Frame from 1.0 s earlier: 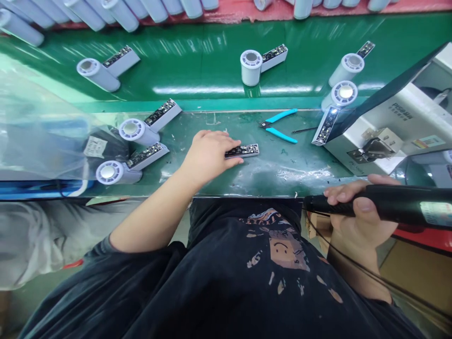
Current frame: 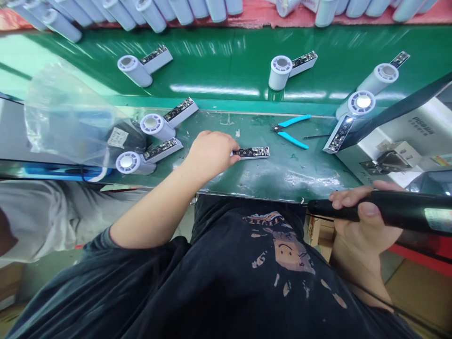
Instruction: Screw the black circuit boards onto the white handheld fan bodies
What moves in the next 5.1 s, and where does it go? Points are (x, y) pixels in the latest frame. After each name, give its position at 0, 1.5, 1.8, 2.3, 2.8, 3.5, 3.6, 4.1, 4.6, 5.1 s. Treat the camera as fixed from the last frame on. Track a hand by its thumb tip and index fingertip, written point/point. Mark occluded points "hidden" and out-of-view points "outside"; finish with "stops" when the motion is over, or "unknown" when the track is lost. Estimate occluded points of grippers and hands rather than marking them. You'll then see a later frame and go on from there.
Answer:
white handheld fan body with black circuit board: (239, 153) (240, 170) (241, 171) (246, 169) (243, 171) (240, 175) (239, 175) (239, 175) stops
black electric screwdriver: (395, 209) (385, 210) (376, 205) (403, 191) (376, 193) stops
left hand: (236, 156)/(234, 154) (259, 193)/(263, 179) (257, 191)/(264, 178) (241, 182)/(246, 166) (232, 177)/(235, 155) (233, 176)/(237, 158) (234, 177)/(237, 158) (233, 176)/(238, 157) (245, 204)/(250, 191) (248, 204)/(251, 184)
right hand: (358, 204)/(379, 186) (354, 205)/(371, 185) (355, 203)/(369, 178) (359, 182)/(373, 165) (266, 181)/(274, 165) (239, 180)/(239, 171) (238, 180)/(239, 171) (237, 181)/(242, 173) (240, 176)/(243, 173) (248, 175)/(242, 172)

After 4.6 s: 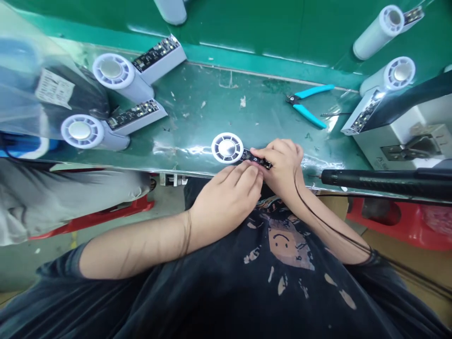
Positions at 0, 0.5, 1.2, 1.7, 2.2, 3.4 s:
left hand: (257, 191)/(261, 176) (259, 190)/(262, 167) (259, 187)/(264, 168) (245, 177)/(255, 159) (236, 158)/(242, 138) (255, 188)/(262, 172)
right hand: (247, 158)/(249, 154) (255, 156)/(248, 153) (258, 162)/(249, 157) (250, 161)/(250, 157) (247, 162)/(248, 157) (262, 157)/(250, 152)

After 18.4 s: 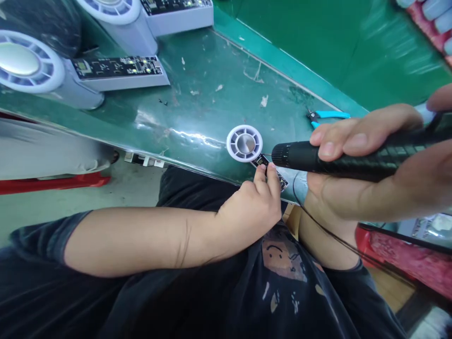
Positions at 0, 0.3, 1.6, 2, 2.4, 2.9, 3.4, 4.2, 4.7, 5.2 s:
black electric screwdriver: (374, 158) (370, 155) hidden hidden hidden hidden (447, 137) hidden (431, 129) hidden

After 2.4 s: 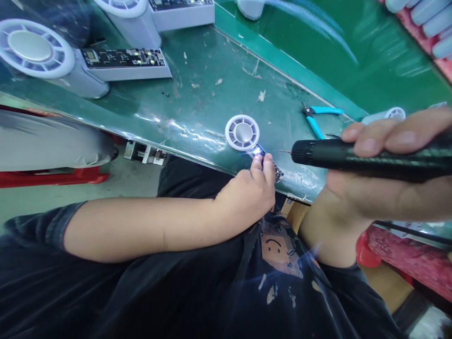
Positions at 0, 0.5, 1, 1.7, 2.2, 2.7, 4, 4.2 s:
black electric screwdriver: (367, 114) (368, 117) (415, 107) hidden (401, 100) hidden (387, 106) hidden

